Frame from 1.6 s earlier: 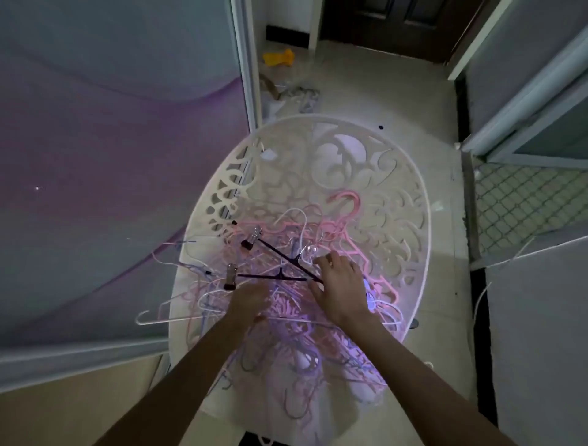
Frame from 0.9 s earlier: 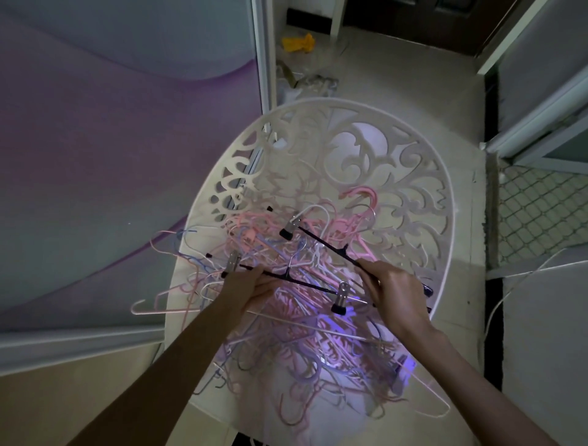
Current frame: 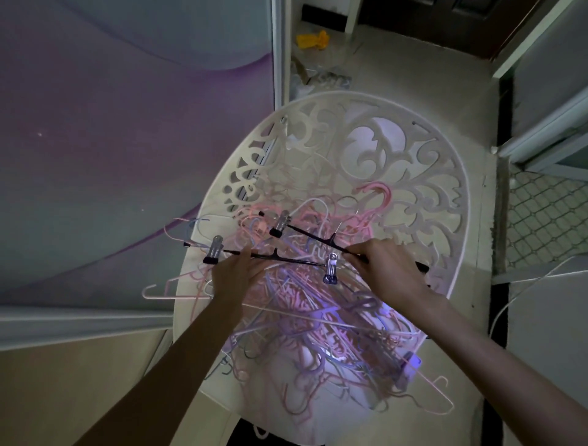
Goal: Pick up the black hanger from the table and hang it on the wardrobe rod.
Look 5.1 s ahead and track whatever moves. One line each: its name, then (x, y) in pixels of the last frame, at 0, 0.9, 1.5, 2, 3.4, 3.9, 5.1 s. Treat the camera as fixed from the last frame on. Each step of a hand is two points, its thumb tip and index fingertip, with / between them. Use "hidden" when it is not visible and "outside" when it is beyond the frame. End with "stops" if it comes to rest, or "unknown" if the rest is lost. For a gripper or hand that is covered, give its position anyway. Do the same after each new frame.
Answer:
black clip hanger: (331, 243) (303, 272) (305, 270) (316, 269) (350, 278) outside hidden
black clip hanger: (274, 257) (235, 296) (242, 299) (208, 285) (216, 240) outside hidden
left hand: (251, 247)/(262, 253) (199, 294)/(214, 295) (221, 272)/(232, 286) (214, 236)/(225, 255) (277, 206)/(268, 217) outside unknown
right hand: (346, 250)/(350, 263) (319, 285)/(334, 307) (322, 282)/(322, 294) (333, 276)/(327, 275) (381, 287)/(363, 274) outside/(93, 440) unknown

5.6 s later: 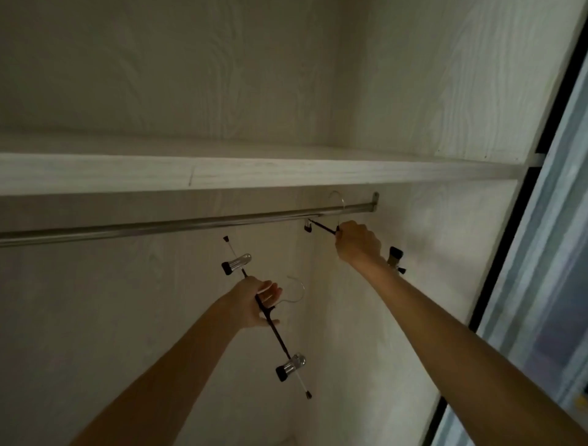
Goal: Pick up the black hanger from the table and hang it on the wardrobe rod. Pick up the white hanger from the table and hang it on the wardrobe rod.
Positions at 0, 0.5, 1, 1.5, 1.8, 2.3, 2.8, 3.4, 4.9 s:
black clip hanger: (340, 235) (319, 241) (350, 236) (360, 243) stops
black clip hanger: (266, 313) (263, 297) (270, 295) (304, 292) (343, 283) (322, 235) (331, 243) (333, 240) (348, 239)
left hand: (270, 289)/(273, 284) (266, 274)/(271, 270) (275, 273)/(279, 266) (303, 271)/(303, 269) (333, 280)/(327, 296) (304, 230)/(300, 199) (294, 225)/(300, 198) (286, 226)/(281, 205) outside/(471, 441)
right hand: (342, 231)/(341, 234) (332, 216)/(337, 184) (359, 220)/(355, 200) (321, 252)/(314, 274) (363, 236)/(355, 258) (341, 191)/(332, 203) (337, 205)/(340, 210) (343, 214)/(336, 200) outside

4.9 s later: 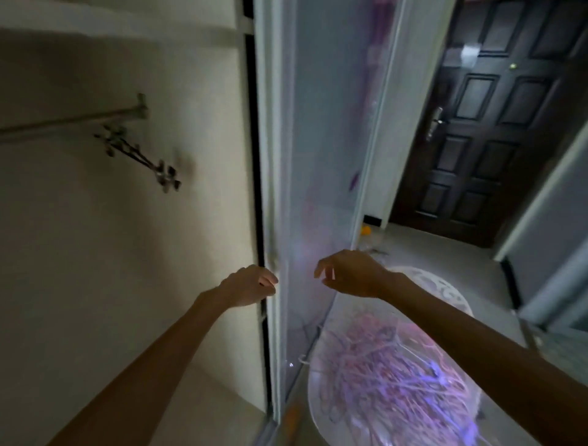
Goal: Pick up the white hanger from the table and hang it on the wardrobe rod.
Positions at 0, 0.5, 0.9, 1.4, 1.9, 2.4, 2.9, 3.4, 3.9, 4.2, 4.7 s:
white wire hanger: hidden (404, 363) (404, 363) (406, 358) (416, 348) (425, 350) (432, 382) (291, 383) (136, 344) (97, 308) (82, 292)
pink wire hanger: hidden hidden hidden hidden (417, 355) (427, 353) (443, 380) (341, 358) (211, 278) (156, 221) (127, 219)
left hand: (274, 290)/(277, 284) (383, 342)/(383, 343) (369, 345)/(368, 339) (387, 338)/(373, 335) (376, 335)/(369, 329) (380, 353)/(385, 345) (424, 355)/(420, 347) (301, 345)/(286, 340) (99, 301)/(100, 288) (62, 243)/(65, 234) (31, 229)/(36, 222)
right hand: (324, 278)/(315, 276) (480, 370)/(469, 370) (440, 354)/(434, 354) (410, 342)/(406, 348) (417, 337)/(429, 343) (425, 336)/(418, 333) (429, 359)/(422, 364) (335, 326)/(338, 343) (180, 230)/(180, 248) (102, 160)/(110, 177) (94, 178)/(99, 172)

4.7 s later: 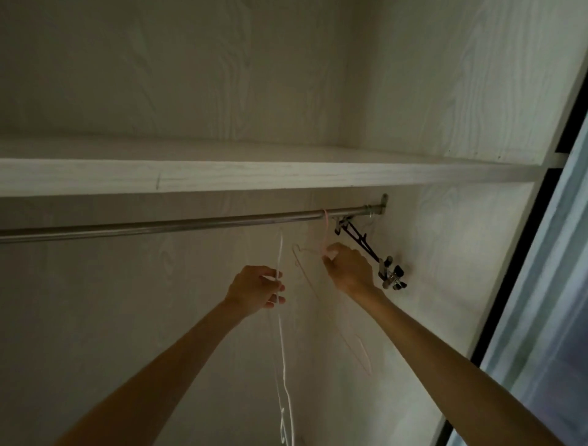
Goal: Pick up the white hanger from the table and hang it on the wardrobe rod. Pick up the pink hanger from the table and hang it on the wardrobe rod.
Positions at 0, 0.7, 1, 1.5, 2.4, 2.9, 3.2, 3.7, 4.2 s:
white wire hanger: (280, 340) (293, 331) (319, 322) (342, 288) (372, 283) (356, 286) (356, 286) (356, 286) hidden
pink wire hanger: (334, 294) (377, 284) (375, 290) (375, 290) (375, 290) (375, 290) (375, 290) hidden hidden
left hand: (280, 283)/(283, 277) (294, 270)/(297, 267) (311, 258)/(311, 264) (289, 221)/(294, 195) (266, 233)/(276, 211) (301, 262)/(304, 227) (375, 408)/(378, 389) outside outside
right hand: (326, 254)/(328, 248) (362, 221)/(360, 199) (330, 253)/(330, 266) (337, 255)/(340, 270) (357, 224)/(359, 206) (390, 283)/(379, 266) outside outside outside

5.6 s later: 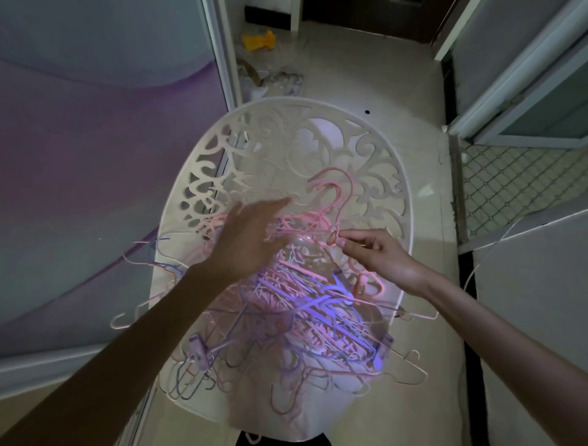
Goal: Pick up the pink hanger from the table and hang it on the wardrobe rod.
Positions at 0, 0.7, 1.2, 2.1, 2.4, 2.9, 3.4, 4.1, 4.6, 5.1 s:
pink wire hanger: (326, 262) (332, 274) (316, 294) (267, 227) (217, 255) (180, 244) (154, 242) (87, 284) hidden hidden
pink wire hanger: hidden hidden hidden hidden (316, 261) (312, 260) (314, 228) (295, 203) (229, 306) hidden
purple plastic clip hanger: (271, 322) (271, 322) (282, 311) (268, 324) stops
left hand: (291, 235)/(290, 201) (251, 343)/(246, 315) (256, 321)/(248, 328) (224, 232)/(245, 225) (185, 234)/(201, 221) (136, 232)/(151, 230) (107, 224)/(126, 209) (34, 249)/(55, 238) unknown
right hand: (342, 242)/(330, 231) (348, 245)/(341, 250) (335, 268)/(325, 268) (330, 197)/(322, 191) (323, 243)/(331, 239) (331, 249)/(320, 237) (329, 213)/(324, 208) (319, 184)/(306, 182) unknown

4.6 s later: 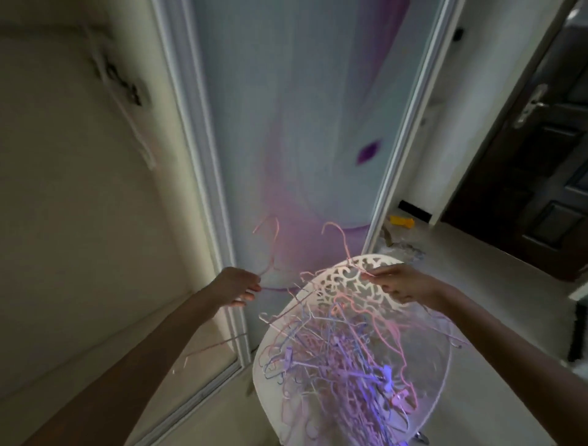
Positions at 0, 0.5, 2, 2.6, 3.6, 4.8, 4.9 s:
pink wire hanger: (253, 308) outside outside outside (9, 158) (68, 127) (67, 125)
pink wire hanger: (358, 290) (200, 279) (62, 126) (36, 122) (71, 99) stops
left hand: (260, 276)/(262, 283) outside/(13, 318) outside outside outside outside outside
right hand: (368, 274)/(359, 276) (193, 258)/(189, 261) (42, 90)/(46, 97) outside outside/(9, 75) (47, 97)/(59, 106) (42, 89)/(60, 99)

